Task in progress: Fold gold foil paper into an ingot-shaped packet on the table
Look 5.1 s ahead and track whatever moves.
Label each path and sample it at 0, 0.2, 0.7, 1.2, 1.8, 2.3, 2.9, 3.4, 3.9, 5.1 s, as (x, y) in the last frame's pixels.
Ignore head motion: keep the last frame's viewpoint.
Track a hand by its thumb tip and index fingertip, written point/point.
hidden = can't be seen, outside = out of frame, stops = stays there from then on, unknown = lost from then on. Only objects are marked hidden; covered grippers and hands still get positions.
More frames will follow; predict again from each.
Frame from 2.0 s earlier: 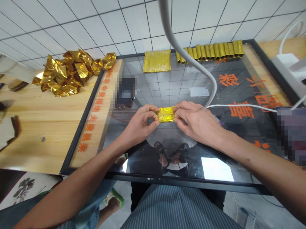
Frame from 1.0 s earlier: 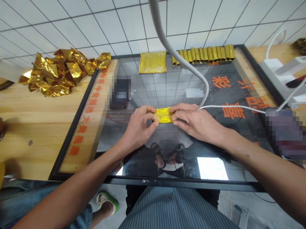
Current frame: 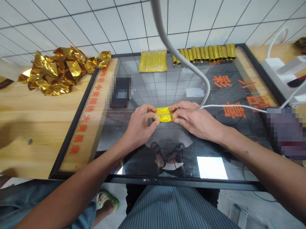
right hand: (176, 119)/(174, 122) (174, 121)/(174, 122) (175, 120)/(174, 122) (174, 119)/(174, 123) (172, 118)/(175, 123) (172, 118)/(174, 122) (172, 119)/(173, 123) (166, 123)/(166, 124) (164, 123)/(164, 126) (164, 121)/(164, 124)

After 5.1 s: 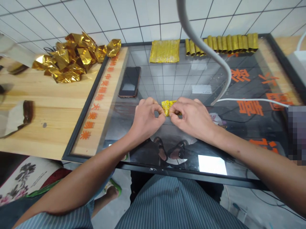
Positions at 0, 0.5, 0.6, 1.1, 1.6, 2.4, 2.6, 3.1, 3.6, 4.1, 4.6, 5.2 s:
left hand: (160, 114)/(162, 117) (160, 115)/(161, 116) (160, 115)/(161, 114) (160, 127)/(167, 131) (162, 128)/(166, 132) (163, 128)/(169, 130) (165, 125)/(170, 126) (173, 117)/(174, 120) (178, 114)/(179, 115) (179, 114)/(178, 119) stops
right hand: (174, 113)/(173, 117) (174, 114)/(174, 116) (174, 114)/(174, 116) (174, 113)/(174, 117) (179, 112)/(177, 112) (189, 111)/(188, 114) (189, 113)/(188, 114) (189, 115)/(189, 114) (191, 113)/(188, 114) (191, 112)/(191, 115) (190, 111)/(189, 113) (189, 111)/(189, 112)

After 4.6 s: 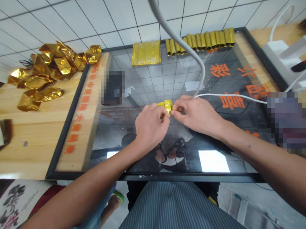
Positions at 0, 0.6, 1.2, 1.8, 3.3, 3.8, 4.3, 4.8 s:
left hand: (164, 114)/(164, 121) (164, 115)/(163, 119) (165, 115)/(163, 120) (163, 115)/(164, 117) (150, 119)/(148, 124) (148, 120)/(148, 118) (153, 123)/(156, 128) (162, 128)/(161, 123)
right hand: (176, 111)/(176, 114) (175, 112)/(176, 112) (183, 113)/(173, 116) (177, 119)/(173, 117) (181, 124)/(171, 116) (183, 125)/(176, 124) (181, 124)/(175, 124) (179, 124)/(174, 122)

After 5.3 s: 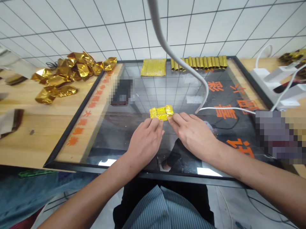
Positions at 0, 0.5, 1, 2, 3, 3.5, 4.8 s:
left hand: (163, 131)/(161, 126) (168, 130)/(166, 122) (168, 129)/(166, 122) (166, 129)/(166, 119) (153, 129)/(153, 129) (153, 122)/(152, 126) (153, 121)/(151, 125)
right hand: (177, 127)/(173, 124) (177, 125)/(172, 122) (184, 122)/(176, 122) (181, 122)/(174, 122) (177, 120)/(171, 122) (173, 120)/(171, 122) (169, 117)/(173, 120)

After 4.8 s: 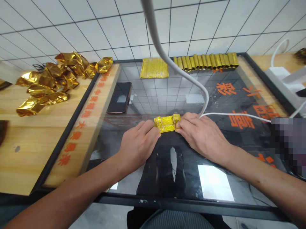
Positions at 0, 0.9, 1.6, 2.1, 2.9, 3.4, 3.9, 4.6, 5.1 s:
left hand: (159, 133)/(156, 136) (156, 131)/(154, 136) (154, 131)/(154, 135) (154, 131)/(155, 133) (165, 143)/(157, 142) (166, 146)/(164, 138) (163, 149)/(173, 140) (162, 150)/(176, 142) (164, 151)/(177, 141)
right hand: (178, 128)/(181, 130) (179, 129)/(183, 130) (180, 127)/(185, 131) (180, 127)/(185, 131) (179, 127)/(185, 129) (179, 127)/(184, 128) (179, 127)/(184, 127) (186, 127)/(184, 127) (192, 139)/(182, 131)

